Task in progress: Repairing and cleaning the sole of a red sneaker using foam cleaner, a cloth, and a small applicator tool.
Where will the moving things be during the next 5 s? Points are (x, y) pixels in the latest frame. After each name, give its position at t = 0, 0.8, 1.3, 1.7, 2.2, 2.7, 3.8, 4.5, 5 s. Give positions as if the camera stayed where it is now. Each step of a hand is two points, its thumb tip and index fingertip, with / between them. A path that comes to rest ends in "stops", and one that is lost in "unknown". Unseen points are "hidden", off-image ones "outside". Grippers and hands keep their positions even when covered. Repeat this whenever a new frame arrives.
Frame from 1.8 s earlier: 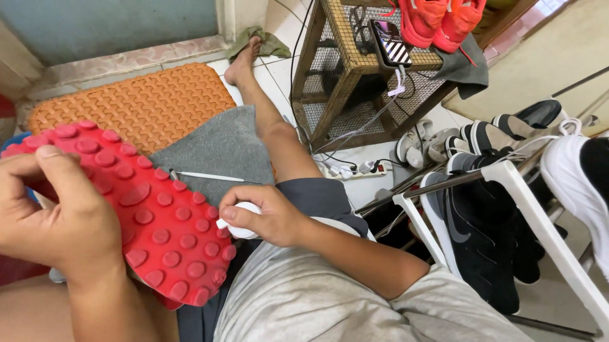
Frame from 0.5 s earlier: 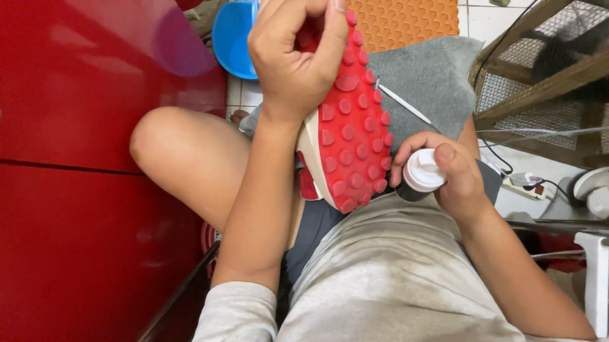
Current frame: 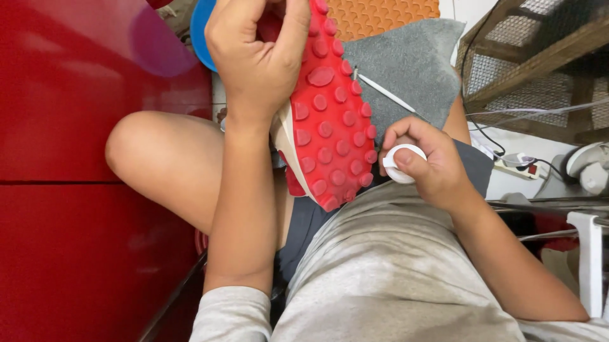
red sneaker with studded sole: (325, 103) (324, 101) (321, 101) (326, 99) (319, 97) hidden (308, 114) (305, 116) (314, 112)
black foam cleaner bottle with white pump: (402, 163) (398, 168) (391, 170) (387, 175) (387, 189) (372, 177) (330, 157) (320, 158) (423, 18)
left hand: outside/(277, 33) outside/(278, 33) outside/(269, 38) outside/(266, 31) outside unknown
right hand: (396, 153)/(388, 149) (394, 159)/(389, 150) (379, 168)/(388, 153) (383, 163)/(381, 150) (396, 171)/(370, 155) (388, 159)/(368, 130) (331, 153)/(355, 131) (325, 148)/(356, 127) outside

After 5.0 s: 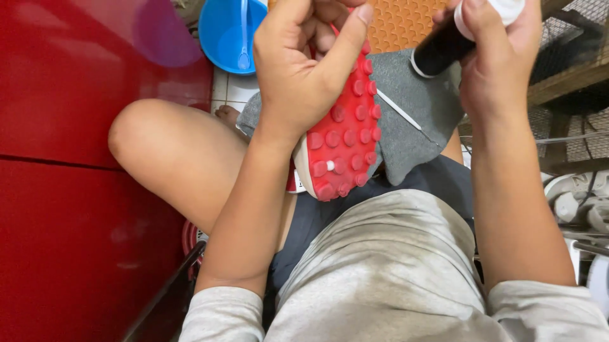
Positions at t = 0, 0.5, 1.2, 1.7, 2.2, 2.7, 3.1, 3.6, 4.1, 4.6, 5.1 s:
black foam cleaner bottle with white pump: (459, 36) (435, 36) (400, 37) stops
thin metal pick tool: (400, 111) (400, 111) (459, 97) (359, 156) (350, 168) (350, 172) (347, 168) (350, 172) (353, 172) (348, 163) (346, 157)
left hand: (363, 10)/(348, 24) (358, 15)/(341, 33) (356, 16)/(329, 48) (358, 13)/(323, 53) (358, 13)/(316, 55) (357, 15)/(314, 58) stops

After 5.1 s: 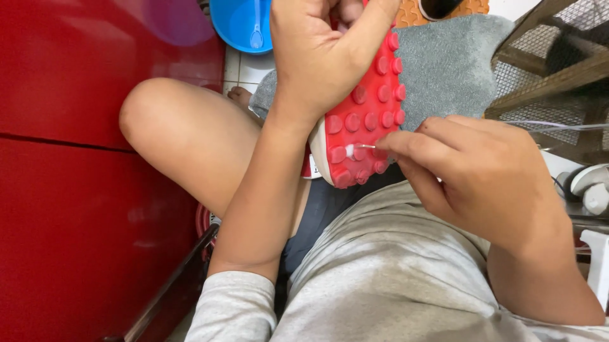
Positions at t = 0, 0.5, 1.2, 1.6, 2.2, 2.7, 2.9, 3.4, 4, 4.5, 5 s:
thin metal pick tool: (371, 146) (368, 148) (369, 145) (373, 138) (376, 134) (380, 134) (373, 142) (378, 134) (380, 135) (390, 132) (390, 134)
left hand: outside/(336, 34) outside/(337, 32) outside/(349, 26) outside/(343, 29) outside/(341, 32) outside/(341, 31) outside/(341, 31) outside/(339, 34) outside/(345, 31) outside/(340, 32) outside/(347, 30)
right hand: (402, 145)/(387, 144) (396, 148)/(385, 143) (393, 146)/(383, 137) (398, 141)/(386, 137) (407, 128)/(386, 129) (411, 133)/(391, 129) (400, 139)/(385, 136) stops

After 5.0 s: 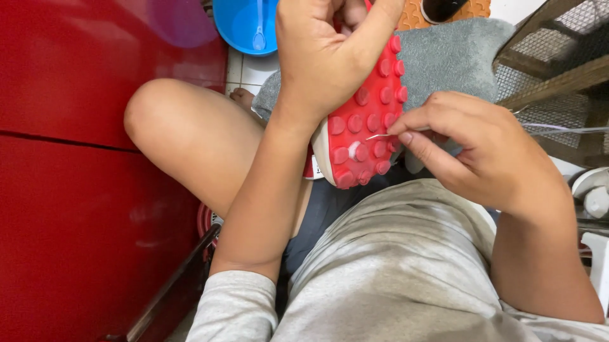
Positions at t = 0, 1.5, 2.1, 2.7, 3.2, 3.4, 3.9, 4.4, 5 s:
thin metal pick tool: (392, 134) (399, 135) (409, 131) (400, 133) (403, 133) (408, 134) (409, 133) stops
left hand: outside/(351, 31) outside/(356, 27) outside/(353, 28) outside/(356, 28) outside/(352, 29) outside/(352, 30) outside/(349, 32) outside/(342, 36) outside/(336, 37)

